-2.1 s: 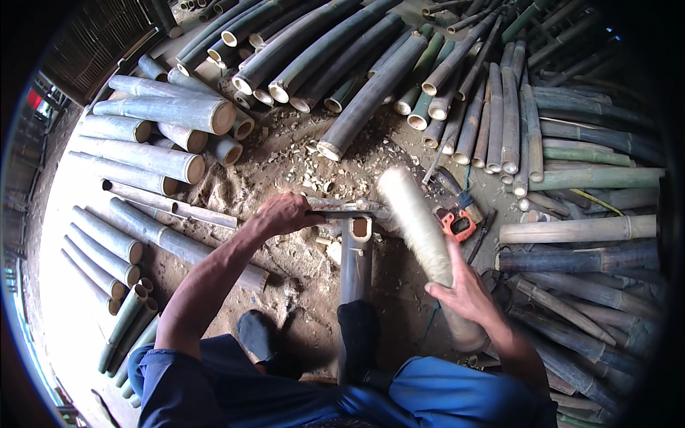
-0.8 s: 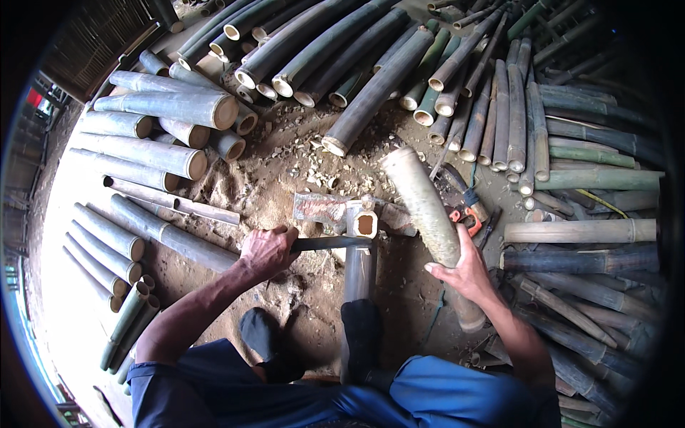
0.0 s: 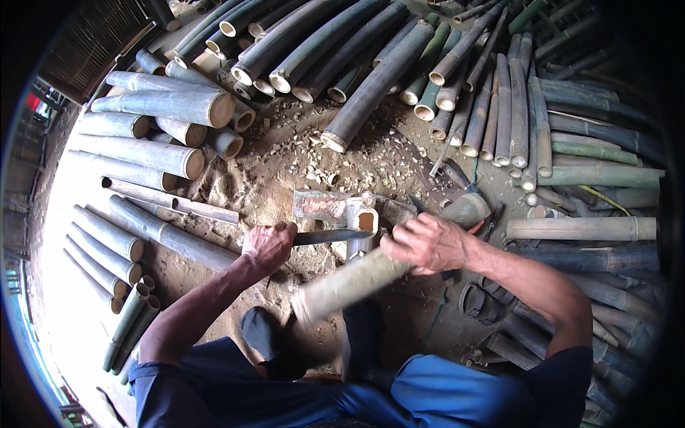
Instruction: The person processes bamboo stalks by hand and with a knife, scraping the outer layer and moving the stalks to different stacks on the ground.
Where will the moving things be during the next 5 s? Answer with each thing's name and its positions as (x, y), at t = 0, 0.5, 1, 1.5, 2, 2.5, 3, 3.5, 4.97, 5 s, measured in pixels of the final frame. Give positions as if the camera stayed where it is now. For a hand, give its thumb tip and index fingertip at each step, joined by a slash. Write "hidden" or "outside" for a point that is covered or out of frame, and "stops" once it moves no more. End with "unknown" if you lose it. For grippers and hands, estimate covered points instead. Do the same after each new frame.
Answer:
thick pale bamboo mallet: (391, 260) (406, 231) (420, 191) (404, 210) (412, 209) (415, 255) (427, 233) (429, 213) (459, 250) (459, 247)
straight dark knife: (305, 238) (304, 231) (313, 213) (312, 213) (320, 242) (328, 235) (328, 231) (318, 220) (330, 227) (331, 239)
left hand: (286, 238)/(286, 234) (287, 230)/(289, 229) (311, 219)/(295, 219) (308, 219)/(289, 217) (319, 250)/(310, 234) (312, 233)/(311, 228) (312, 230)/(309, 225) (327, 233)/(320, 227) (329, 235)/(313, 234) (327, 242)/(310, 241)
right hand: (412, 265)/(383, 241) (411, 232)/(400, 214) (410, 220)/(436, 168) (402, 237)/(415, 182) (421, 248)/(430, 193) (439, 269)/(418, 237) (440, 248)/(419, 217) (441, 232)/(437, 192) (456, 276)/(469, 229) (454, 273)/(469, 227)

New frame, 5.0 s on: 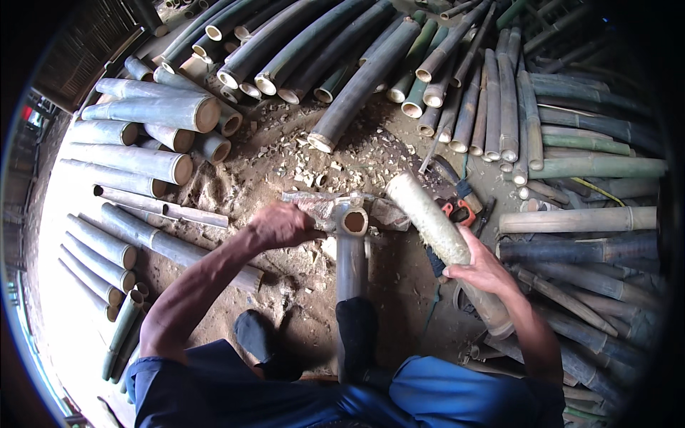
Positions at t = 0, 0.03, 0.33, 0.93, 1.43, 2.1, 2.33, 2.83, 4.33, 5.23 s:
thick pale bamboo mallet: (449, 246) (450, 243) (432, 231) (396, 231) (381, 257) (404, 298) (398, 308) stops
straight dark knife: (317, 228) (319, 239) (308, 213) (306, 213) (296, 233) (263, 178) (256, 188) stops
broad hooked knife with wrapped wooden handle: (462, 187) (462, 187) (462, 187) (462, 187) (462, 187) (462, 187) (462, 187) (462, 187) (463, 191) (303, 213)
left hand: (317, 236)/(302, 235) (316, 243)/(299, 243) (304, 218)/(289, 218) (300, 219)/(285, 217) (286, 239)/(295, 213) (267, 204)/(260, 186) (321, 253)/(324, 237) (314, 203)/(299, 205) (347, 252)/(357, 253) (313, 232)/(316, 225)
right hand: (447, 272)/(459, 224) (445, 269)/(459, 222) (431, 262)/(447, 209) (401, 258)/(401, 200) (407, 267)/(373, 243) (402, 332)/(424, 304) (406, 345)/(423, 332) (413, 340)/(426, 331) (456, 196)/(468, 185) (435, 156)/(442, 162)

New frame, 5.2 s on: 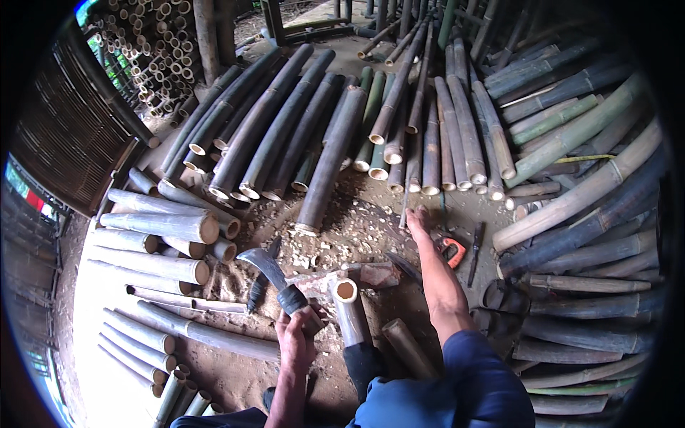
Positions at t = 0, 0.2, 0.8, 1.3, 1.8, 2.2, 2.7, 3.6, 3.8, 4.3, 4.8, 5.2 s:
broad hooked knife with wrapped wooden handle: (289, 296) (292, 306) (291, 314) (302, 318) (365, 325) (339, 328) (289, 325) (289, 317) (309, 316) (320, 312) (313, 328) (370, 300)
narrow curved knife with dark wrapped handle: (410, 271) (410, 271) (422, 290) (429, 241) (433, 253) stops
left hand: (302, 309)/(305, 303) (302, 319)/(305, 312) (302, 329)/(303, 321) (317, 329)/(316, 324) (377, 343)/(377, 338) (355, 349)/(351, 335) (306, 346)/(301, 335) (318, 332)/(306, 319) (341, 331)/(318, 315) (301, 323)/(313, 308) (314, 321)/(317, 316) (403, 344)/(402, 299)
right hand: (406, 208)/(414, 210) (403, 216)/(406, 214) (423, 307)/(433, 288) (416, 255)/(426, 246) (363, 311)/(351, 308) (444, 240)/(441, 242) (445, 231)/(445, 227) (320, 246)/(322, 224) (318, 302)/(310, 293) (341, 317)/(314, 298) (348, 333)/(321, 316) (368, 314)/(360, 303)

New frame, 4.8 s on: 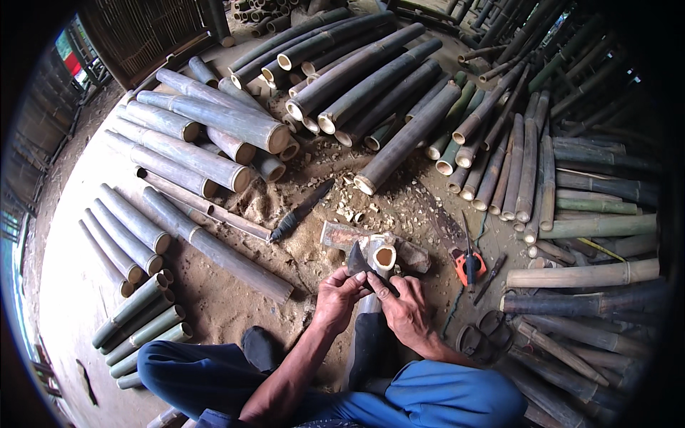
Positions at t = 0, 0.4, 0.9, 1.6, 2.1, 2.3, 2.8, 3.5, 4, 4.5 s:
broad hooked knife with wrapped wooden handle: (366, 280) (421, 277) (409, 287) (416, 232) (404, 308) (410, 284) (385, 306) (342, 293) (349, 290) (353, 298)
left hand: (360, 274)/(363, 270) (441, 328)/(464, 286) (413, 311)/(434, 290) (430, 245)/(403, 205) (399, 318)/(429, 298) (418, 297)/(433, 254) (392, 306)/(421, 262) (323, 300)/(327, 285) (334, 291)/(334, 278) (338, 307)/(336, 292)
right hand: (385, 300)/(374, 272) (406, 290)/(401, 276) (390, 283)/(388, 275) (413, 248)/(413, 243) (393, 313)/(390, 299) (399, 296)/(395, 281) (370, 289)/(372, 282) (374, 278)/(359, 281) (373, 279)/(360, 281) (376, 282)/(363, 285)

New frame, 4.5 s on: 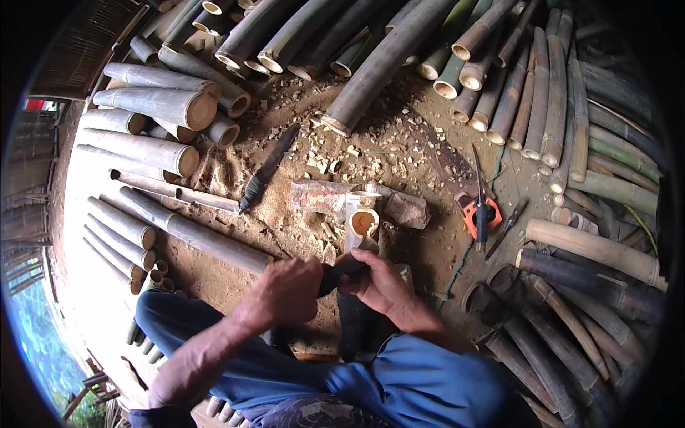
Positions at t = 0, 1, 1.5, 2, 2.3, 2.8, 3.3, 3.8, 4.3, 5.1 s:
broad hooked knife with wrapped wooden handle: (326, 278) (309, 262) (312, 250) (305, 250) (297, 254) (304, 247) (305, 240) (306, 256) (326, 276) (367, 290)
left hand: (307, 294)/(304, 276) (302, 269)/(296, 262) (296, 256)/(289, 250) (290, 257)/(285, 250) (289, 264)/(282, 254) (293, 258)/(284, 250) (288, 254)/(279, 244) (305, 276)/(296, 259) (300, 289)/(300, 274) (377, 313)/(359, 303)
right hand: (357, 252)/(341, 257) (342, 235)/(333, 235) (354, 231)/(344, 230) (346, 232)/(338, 229) (336, 232)/(328, 229) (343, 224)/(331, 223) (344, 221)/(335, 221) (337, 225)/(331, 226) (361, 253)/(349, 255) (366, 252)/(365, 262)

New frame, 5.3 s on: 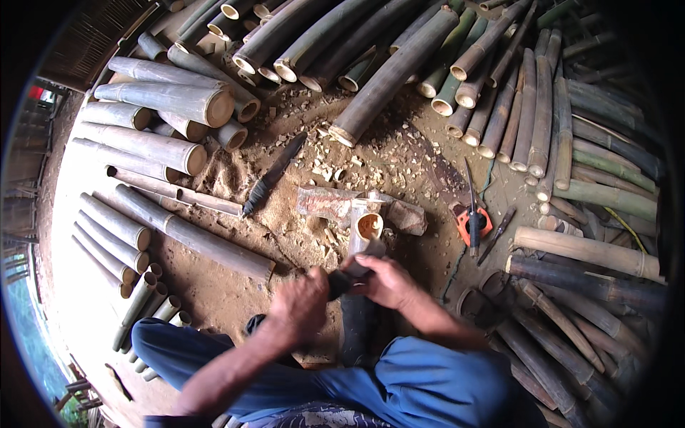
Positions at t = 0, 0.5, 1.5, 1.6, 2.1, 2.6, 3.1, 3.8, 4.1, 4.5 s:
broad hooked knife with wrapped wooden handle: (336, 284) (354, 293) (315, 249) (308, 264) (338, 235) (402, 252) (395, 190) (408, 204) (405, 199) (417, 238)
left hand: (324, 299)/(316, 283) (356, 317)/(339, 304) (312, 258)/(304, 251) (305, 274)/(295, 260) (335, 237)/(328, 237) (403, 274)/(436, 245) (397, 215)/(370, 164) (408, 211)/(416, 160) (415, 219)/(392, 165) (428, 247)/(431, 179)
right hand: (360, 252)/(348, 260) (363, 254)/(358, 262) (347, 229)/(338, 233) (337, 232)/(330, 237) (359, 224)/(343, 222) (390, 247)/(391, 237) (387, 197)/(387, 192) (399, 205)/(397, 196) (401, 204)/(400, 200) (417, 242)/(414, 232)

